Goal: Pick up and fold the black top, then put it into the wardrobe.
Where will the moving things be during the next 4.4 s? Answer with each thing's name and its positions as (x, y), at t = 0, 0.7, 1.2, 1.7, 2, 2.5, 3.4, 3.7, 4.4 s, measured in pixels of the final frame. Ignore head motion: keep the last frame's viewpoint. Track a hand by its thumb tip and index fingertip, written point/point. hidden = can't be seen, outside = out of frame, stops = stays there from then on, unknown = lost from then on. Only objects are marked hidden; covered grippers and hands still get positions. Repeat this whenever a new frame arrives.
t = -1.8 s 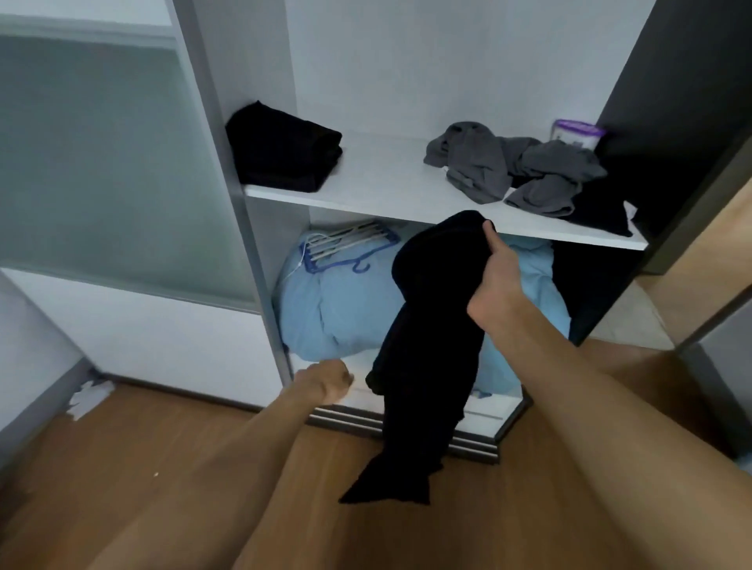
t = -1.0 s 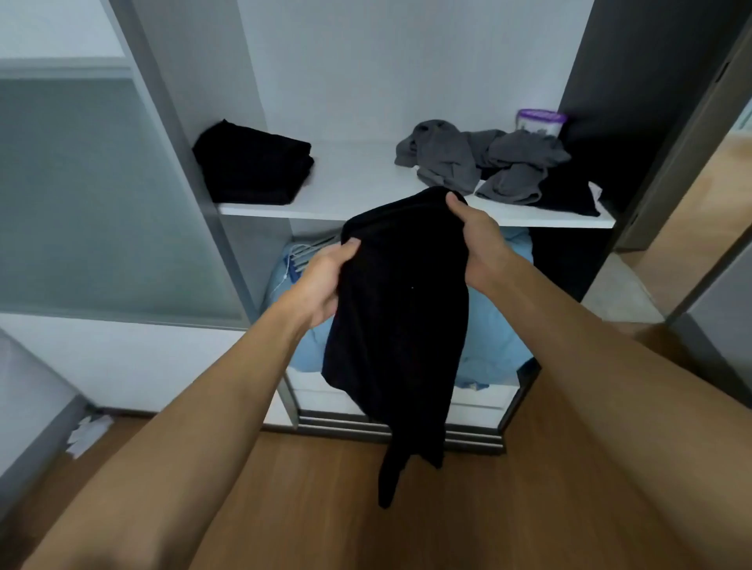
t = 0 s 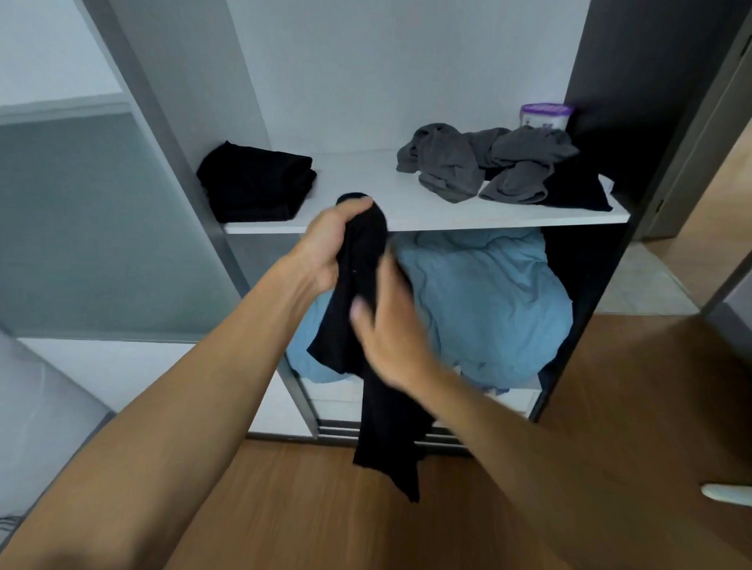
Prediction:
black long-sleeved top: (367, 347) (344, 328) (345, 349) (350, 347) (389, 348) (374, 343) (392, 345) (396, 333) (360, 374)
left hand: (372, 207)/(382, 224) (327, 200)/(347, 220) (337, 205)/(351, 230) (317, 250)/(303, 261) (288, 262)/(273, 289) (274, 238)/(254, 267) (399, 400)/(399, 382) (305, 319)/(322, 323) (343, 237)/(353, 254)
right hand: (369, 298)/(377, 262) (401, 207)/(404, 191) (368, 267)/(355, 232) (390, 276)/(391, 285) (422, 246)/(417, 233) (419, 293)/(457, 299) (375, 231)/(368, 230) (473, 213)/(470, 208) (345, 282)/(355, 303)

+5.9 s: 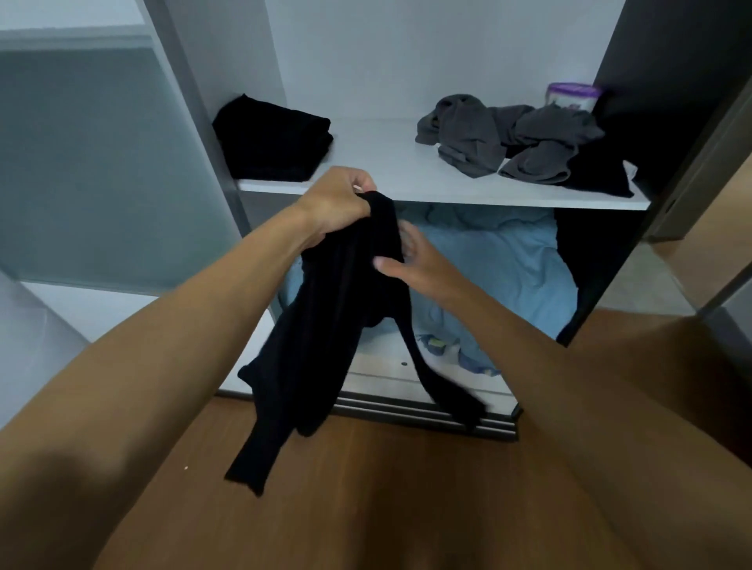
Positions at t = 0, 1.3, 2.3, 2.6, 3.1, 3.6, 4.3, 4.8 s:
black long-sleeved top: (341, 311) (361, 289) (426, 320) (427, 320) (404, 335) (422, 354) (425, 398) (439, 355)
left hand: (373, 209)/(372, 206) (368, 168)/(370, 170) (400, 243)/(406, 241) (384, 239)/(386, 241) (355, 205)/(375, 202) (339, 246)/(350, 244) (432, 283)/(438, 307) (460, 270)/(462, 282)
right hand: (376, 267)/(386, 237) (416, 258)/(404, 225) (413, 268)/(418, 275) (471, 259)/(473, 269) (460, 278)/(459, 280) (447, 282)/(441, 276) (429, 311)/(445, 330) (481, 262)/(477, 243)

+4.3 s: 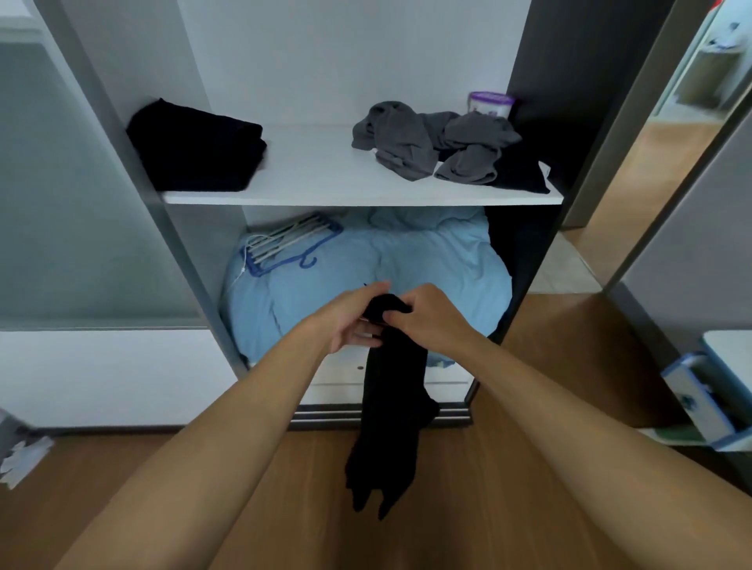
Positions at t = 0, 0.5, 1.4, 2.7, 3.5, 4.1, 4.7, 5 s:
black long-sleeved top: (392, 400) (403, 355) (385, 384) (349, 374) (365, 414) (379, 429) (383, 425) (373, 436)
left hand: (387, 286)/(395, 308) (413, 271)/(417, 282) (360, 300)/(347, 309) (281, 305)/(268, 323) (361, 351)/(368, 368) (382, 358)/(378, 360) (370, 366)/(379, 363) (341, 380)/(345, 370)
right hand: (388, 314)/(405, 330) (433, 261)/(427, 244) (397, 267)/(404, 262) (424, 300)/(417, 292) (388, 348)/(390, 363) (391, 383)/(368, 348) (379, 371)/(371, 330) (361, 349)/(369, 354)

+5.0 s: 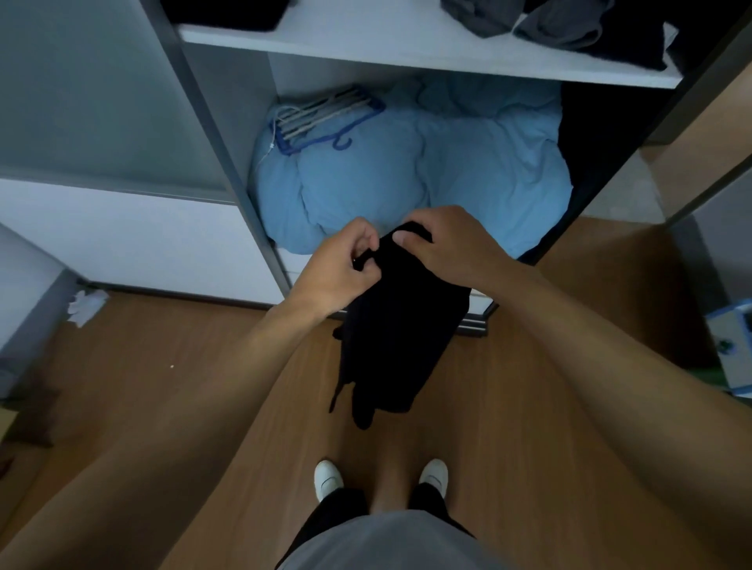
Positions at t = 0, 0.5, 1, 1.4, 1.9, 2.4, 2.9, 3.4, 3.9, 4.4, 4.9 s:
black long-sleeved top: (396, 323) (394, 310) (393, 303) (382, 314) (409, 316) (406, 325) (374, 333) (368, 291) (342, 296) (343, 292) (393, 286)
left hand: (369, 264)/(374, 253) (361, 309)/(362, 310) (338, 341)/(348, 332) (351, 318)/(355, 328) (385, 309)/(385, 321) (395, 381)/(388, 347) (298, 292)/(298, 298) (274, 306)/(271, 317) (269, 216)/(283, 217) (320, 243)/(323, 237) (372, 256)/(382, 274)
right hand: (395, 232)/(403, 240) (365, 228)/(371, 240) (377, 213)/(381, 232) (359, 221)/(367, 236) (392, 233)/(396, 242) (417, 212)/(415, 228) (387, 329)/(403, 298) (359, 237)/(360, 249) (357, 252)/(312, 242) (352, 231)/(312, 208) (393, 219)/(370, 218)

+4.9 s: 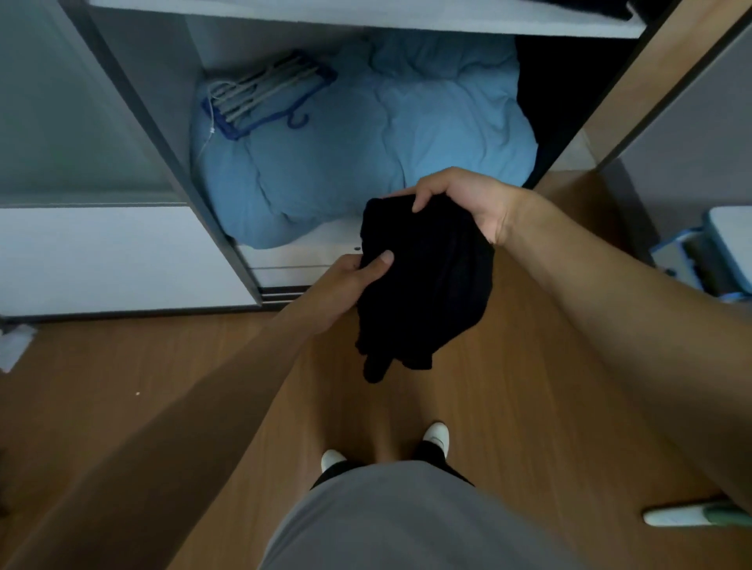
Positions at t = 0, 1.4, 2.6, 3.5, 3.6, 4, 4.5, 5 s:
black long-sleeved top: (421, 280) (431, 296) (412, 314) (374, 328) (368, 332) (359, 333) (357, 356) (343, 338)
left hand: (393, 251)/(401, 267) (419, 184)/(439, 216) (377, 245)/(386, 256) (330, 265)/(345, 260) (342, 265)/(344, 262) (295, 312)/(300, 307) (324, 317)/(327, 299) (294, 263)/(307, 287)
right hand: (416, 208)/(384, 210) (455, 267)/(438, 232) (451, 285)/(434, 274) (414, 324)/(405, 276) (422, 308)/(413, 279) (387, 311)/(413, 304) (381, 285)/(381, 294) (390, 309)/(385, 297)

